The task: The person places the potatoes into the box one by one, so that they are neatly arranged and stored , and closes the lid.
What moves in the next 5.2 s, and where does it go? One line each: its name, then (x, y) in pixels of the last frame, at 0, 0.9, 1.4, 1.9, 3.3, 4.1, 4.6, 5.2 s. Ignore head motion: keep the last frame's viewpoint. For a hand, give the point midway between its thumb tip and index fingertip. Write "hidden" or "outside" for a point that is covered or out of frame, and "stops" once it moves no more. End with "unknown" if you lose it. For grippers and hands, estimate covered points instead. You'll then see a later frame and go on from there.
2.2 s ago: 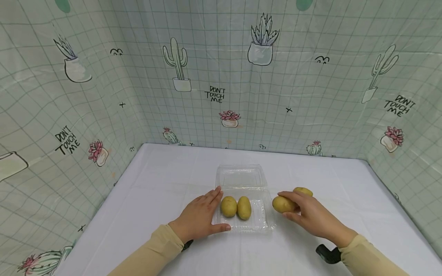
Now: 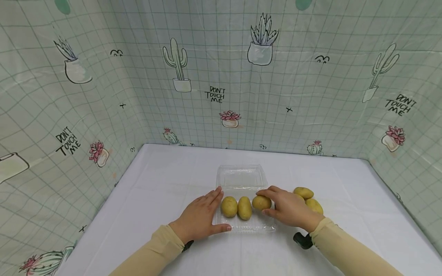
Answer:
right hand: (261, 202) (260, 203) (259, 204) (260, 204) (276, 199) (314, 203) (311, 206) (311, 206)

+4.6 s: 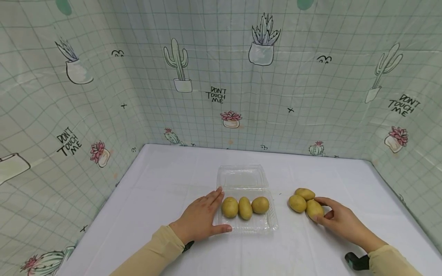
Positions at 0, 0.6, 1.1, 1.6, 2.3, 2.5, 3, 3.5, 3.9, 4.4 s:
yellow potato: (315, 210) (315, 210) (314, 210) (314, 211) (314, 211) (314, 211) (315, 212) (307, 207) (280, 203) (247, 209)
right hand: (313, 207) (312, 207) (312, 208) (312, 209) (311, 210) (312, 210) (312, 210) (304, 205) (279, 203) (247, 208)

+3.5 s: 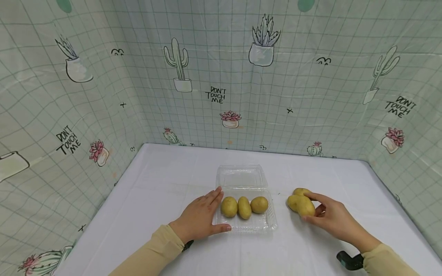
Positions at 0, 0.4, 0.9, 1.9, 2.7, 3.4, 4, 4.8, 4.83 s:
yellow potato: (305, 206) (280, 203) (247, 209) (235, 214) (229, 218) stops
right hand: (303, 204) (278, 203) (246, 208) (234, 211) (233, 216) (234, 215) (233, 215) (239, 213) (240, 212)

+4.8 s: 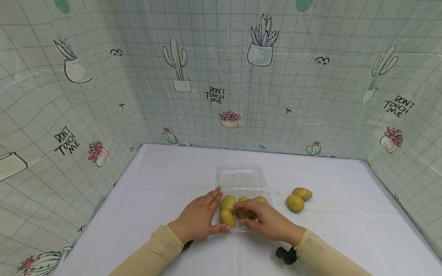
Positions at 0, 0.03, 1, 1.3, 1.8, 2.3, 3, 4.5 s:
right hand: (239, 212) (239, 212) (293, 198) (299, 198) (298, 200) (297, 201) (294, 203) (293, 204)

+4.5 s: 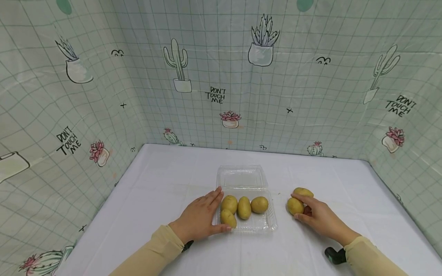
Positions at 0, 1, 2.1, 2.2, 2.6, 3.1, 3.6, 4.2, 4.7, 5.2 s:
yellow potato: (295, 205) (294, 205) (256, 208) (254, 209) (248, 215) (245, 219) stops
right hand: (294, 204) (293, 203) (255, 206) (253, 208) (247, 214) (246, 216) stops

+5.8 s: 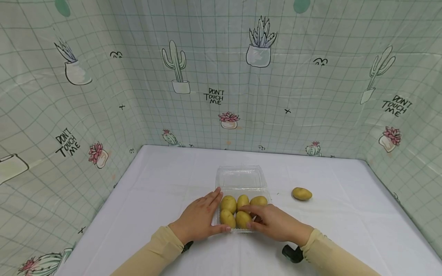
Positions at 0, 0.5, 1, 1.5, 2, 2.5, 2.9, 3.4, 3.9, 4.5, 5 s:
right hand: (245, 217) (250, 212) (259, 207) (274, 199) (297, 193) (309, 191) (310, 191) (302, 192) (299, 192) stops

